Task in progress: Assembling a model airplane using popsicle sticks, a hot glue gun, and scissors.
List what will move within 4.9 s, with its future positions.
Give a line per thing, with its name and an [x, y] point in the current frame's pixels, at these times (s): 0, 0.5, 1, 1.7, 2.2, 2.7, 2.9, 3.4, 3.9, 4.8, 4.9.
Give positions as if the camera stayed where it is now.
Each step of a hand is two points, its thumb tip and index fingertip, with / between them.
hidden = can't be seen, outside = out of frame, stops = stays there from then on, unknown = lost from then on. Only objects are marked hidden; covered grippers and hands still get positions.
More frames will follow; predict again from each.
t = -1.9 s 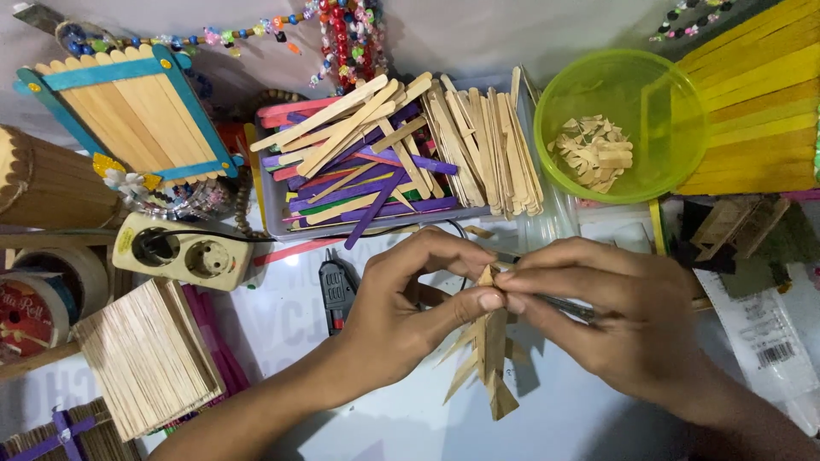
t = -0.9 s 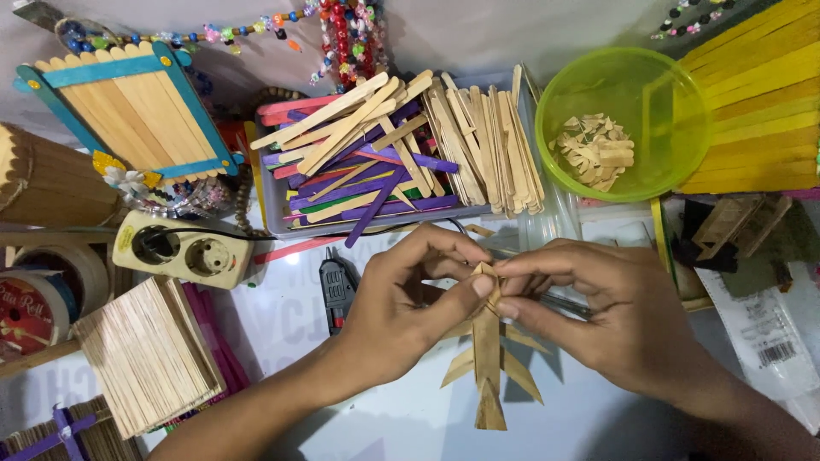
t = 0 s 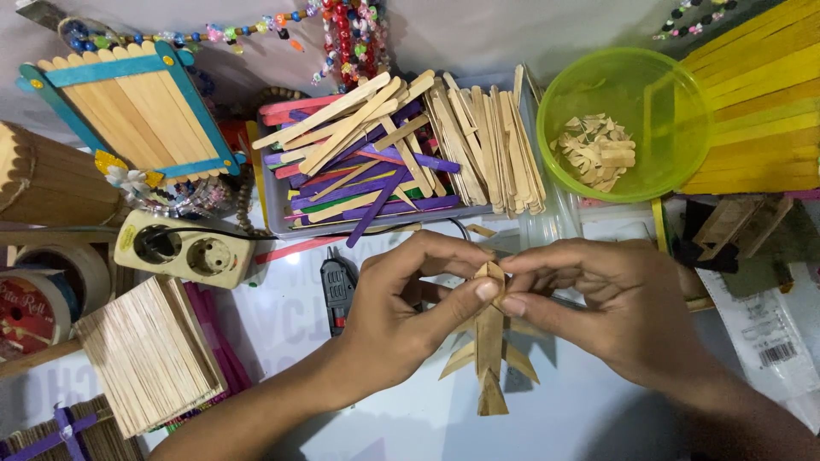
popsicle stick model airplane: [489, 341] [493, 341] [485, 350] [485, 352] [481, 347] [485, 345] [484, 345] [473, 343] [472, 336] [490, 344] [491, 345]
dark green pencil: hidden hidden hidden hidden hidden hidden hidden [558, 275] [554, 276] [623, 321] [596, 316]
left hand: [491, 286]/[489, 258] [493, 284]/[490, 266] [495, 294]/[497, 266] [497, 302]/[500, 274] [480, 278]/[475, 254] [480, 277]/[472, 253] [479, 278]/[475, 254] [470, 281]/[465, 246] [477, 319]/[455, 215] [490, 308]/[491, 278] [491, 311]/[496, 283]
right hand: [508, 309]/[503, 270] [501, 306]/[501, 269] [503, 308]/[510, 276] [502, 316]/[509, 289] [504, 312]/[509, 288] [492, 314]/[497, 303] [493, 313]/[498, 304] [616, 298]/[599, 288] [601, 286]/[578, 266] [547, 323]/[549, 298] [508, 321]/[512, 296]

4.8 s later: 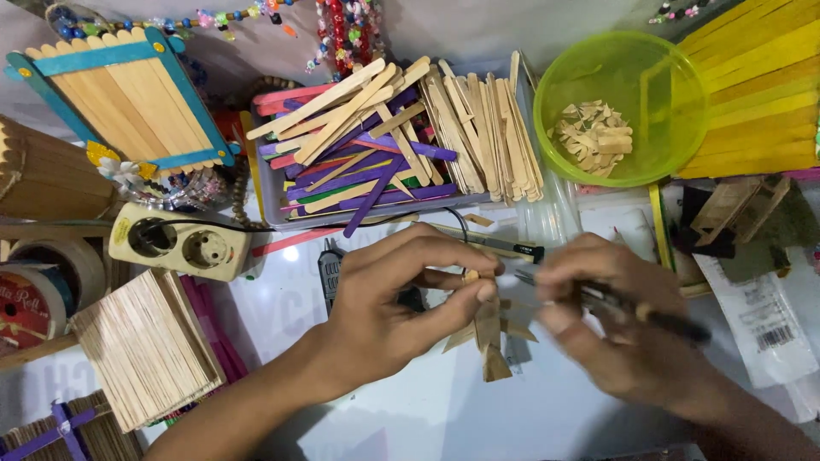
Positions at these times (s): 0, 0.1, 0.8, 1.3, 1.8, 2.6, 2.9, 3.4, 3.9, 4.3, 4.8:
popsicle stick model airplane: [488, 328] [490, 329] [496, 330] [492, 330] [492, 328] [497, 328] [498, 331] [495, 329] [490, 350] [482, 356] [482, 332]
dark green pencil: [621, 305] [595, 299] [597, 292] [605, 301] [607, 306] [571, 305] [575, 308] [567, 308] [657, 315] [649, 330] [556, 314]
left hand: [488, 292]/[489, 261] [489, 295]/[494, 266] [478, 276]/[479, 255] [477, 278]/[475, 255] [479, 284]/[478, 253] [485, 293]/[482, 253] [486, 283]/[480, 258] [482, 282]/[477, 262] [480, 280]/[471, 259] [483, 296]/[480, 275] [477, 268]/[471, 247]
right hand: [545, 308]/[547, 283] [506, 306]/[510, 281] [492, 288]/[498, 268] [496, 292]/[488, 277] [493, 290]/[498, 271] [489, 305]/[499, 285] [494, 301]/[500, 281] [484, 302]/[495, 278] [649, 338]/[568, 318] [563, 344]/[549, 323] [487, 303]/[495, 278]

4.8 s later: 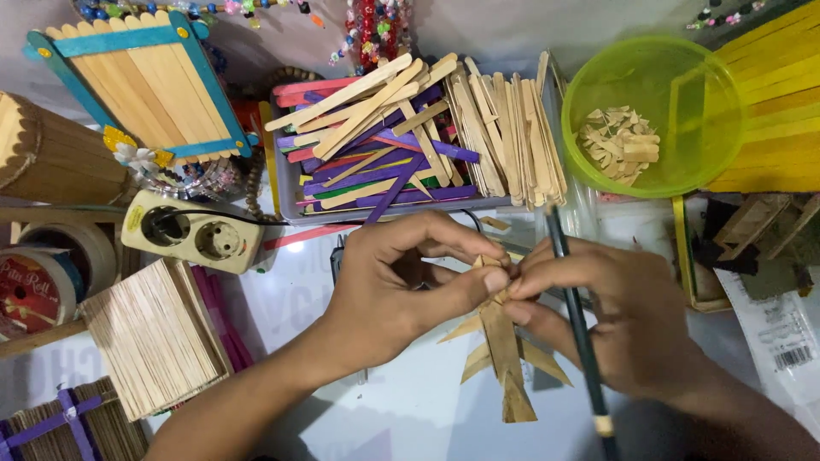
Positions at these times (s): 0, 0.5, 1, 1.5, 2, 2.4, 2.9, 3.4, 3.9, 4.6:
popsicle stick model airplane: [502, 342] [499, 350] [484, 341] [484, 344] [484, 346] [483, 338] [488, 346] [501, 327] [512, 332] [518, 333]
dark green pencil: [579, 327] [589, 330] [584, 317] [571, 303] [573, 309] [581, 323] [597, 328] [573, 327] [592, 325] [596, 331]
small cut wood piece: hidden hidden hidden [501, 262] [504, 263] [508, 272] [513, 284] [511, 273] [510, 263] [512, 275]
left hand: [502, 277]/[496, 254] [501, 273]/[497, 250] [504, 288]/[494, 219] [504, 273]/[480, 222] [505, 276]/[476, 232] [510, 309]/[484, 242] [510, 311]/[483, 246] [507, 272]/[482, 219] [495, 274]/[508, 236] [507, 290]/[516, 257]
right hand: [506, 311]/[517, 287] [508, 312]/[516, 294] [510, 309]/[526, 273] [506, 287]/[513, 263] [505, 292]/[514, 265] [509, 322]/[516, 286] [522, 322]/[528, 276] [503, 290]/[514, 275] [518, 289]/[524, 273] [520, 299]/[529, 279]

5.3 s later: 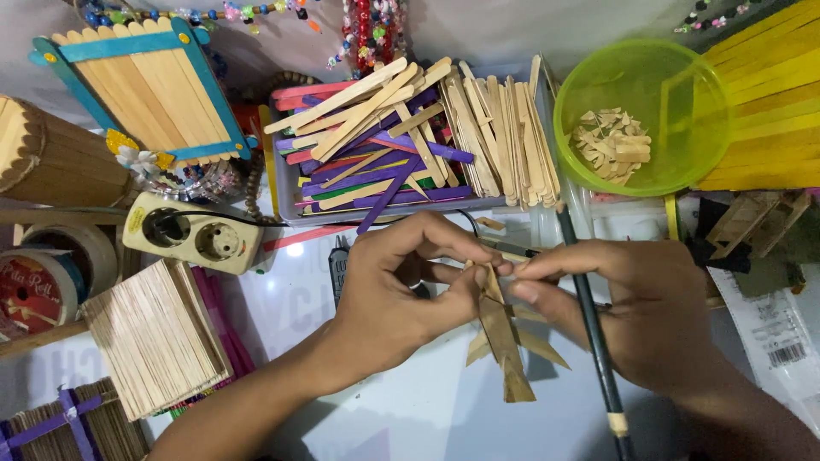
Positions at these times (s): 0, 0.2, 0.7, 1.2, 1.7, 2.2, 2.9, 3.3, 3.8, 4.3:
popsicle stick model airplane: [500, 333] [501, 334] [494, 296] [502, 304] [504, 303] [508, 271] [502, 275] [506, 276] [477, 319] [384, 321]
dark green pencil: [594, 330] [578, 334] [583, 332] [586, 344] [590, 345] [602, 363] [600, 365] [584, 341] [695, 362] [576, 365]
left hand: [487, 274]/[484, 260] [488, 274]/[483, 259] [496, 303]/[463, 258] [503, 325]/[462, 317] [502, 321]/[467, 321] [503, 351]/[464, 353] [468, 377]/[497, 343] [502, 329]/[454, 342] [463, 285]/[414, 262] [342, 254]/[257, 236]
right hand: [517, 290]/[524, 269] [504, 310]/[510, 285] [503, 307]/[517, 286] [524, 319]/[522, 303] [524, 319]/[526, 300] [525, 343]/[534, 327] [526, 357]/[527, 332] [519, 322]/[521, 295] [628, 349]/[618, 306] [620, 344]/[542, 328]

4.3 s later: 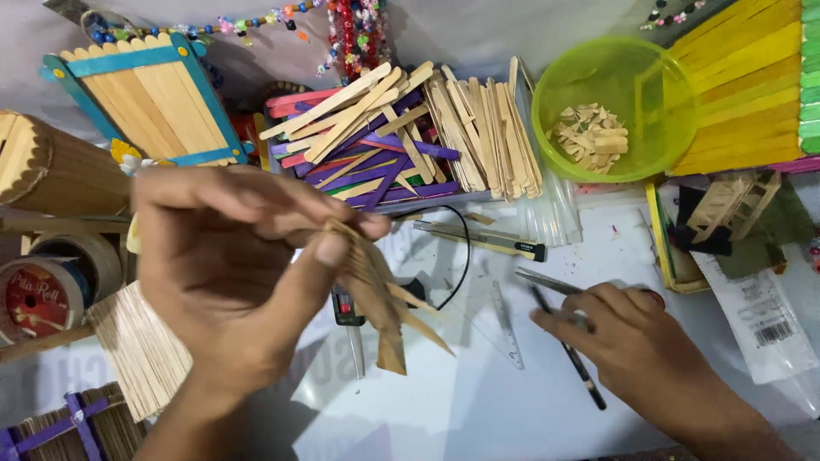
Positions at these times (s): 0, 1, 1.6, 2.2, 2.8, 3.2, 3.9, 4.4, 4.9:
popsicle stick model airplane: [374, 295] [556, 459] [462, 322] [462, 312] [457, 319] [456, 323] stops
dark green pencil: [568, 348] [600, 374] stops
black hot glue gun: [359, 302] [513, 238] [673, 297] [616, 308] [601, 314] [608, 313] [619, 308] [631, 291] [623, 287]
left hand: [333, 235]/[255, 217] outside/[569, 443] [481, 301]/[491, 233] [478, 290]/[502, 222] [474, 295]/[504, 243] [474, 301]/[504, 253] stops
right hand: [612, 330]/[536, 318] [507, 284]/[516, 201] [598, 302]/[594, 262] [565, 364]/[575, 301] [546, 367]/[572, 310] [552, 368]/[584, 311] [564, 356]/[596, 316] [571, 346]/[595, 294] [568, 340]/[579, 284]

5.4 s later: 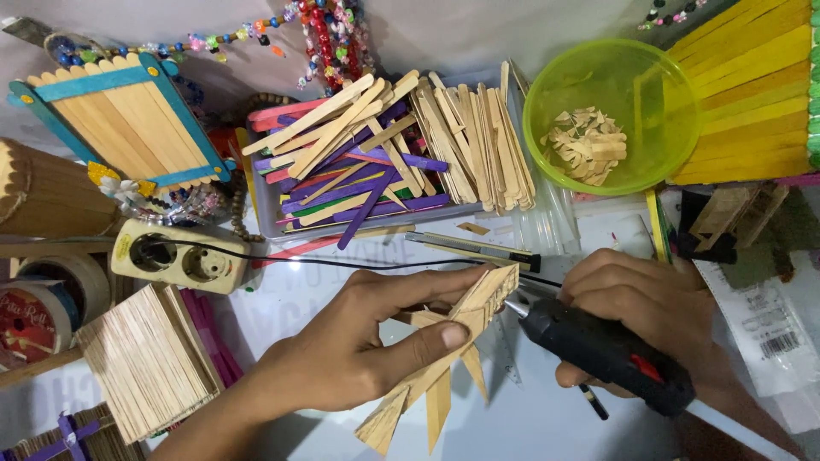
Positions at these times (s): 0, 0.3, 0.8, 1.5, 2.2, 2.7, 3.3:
black hot glue gun: [602, 352] [592, 361] [599, 365] [602, 362] [600, 355] [639, 332] [617, 338]
right hand: [552, 385]/[564, 316] [543, 397]/[551, 323] [538, 394]/[564, 335] [534, 388]/[567, 339] [537, 378]/[562, 330] [590, 359]/[591, 295] [570, 369]/[570, 305]

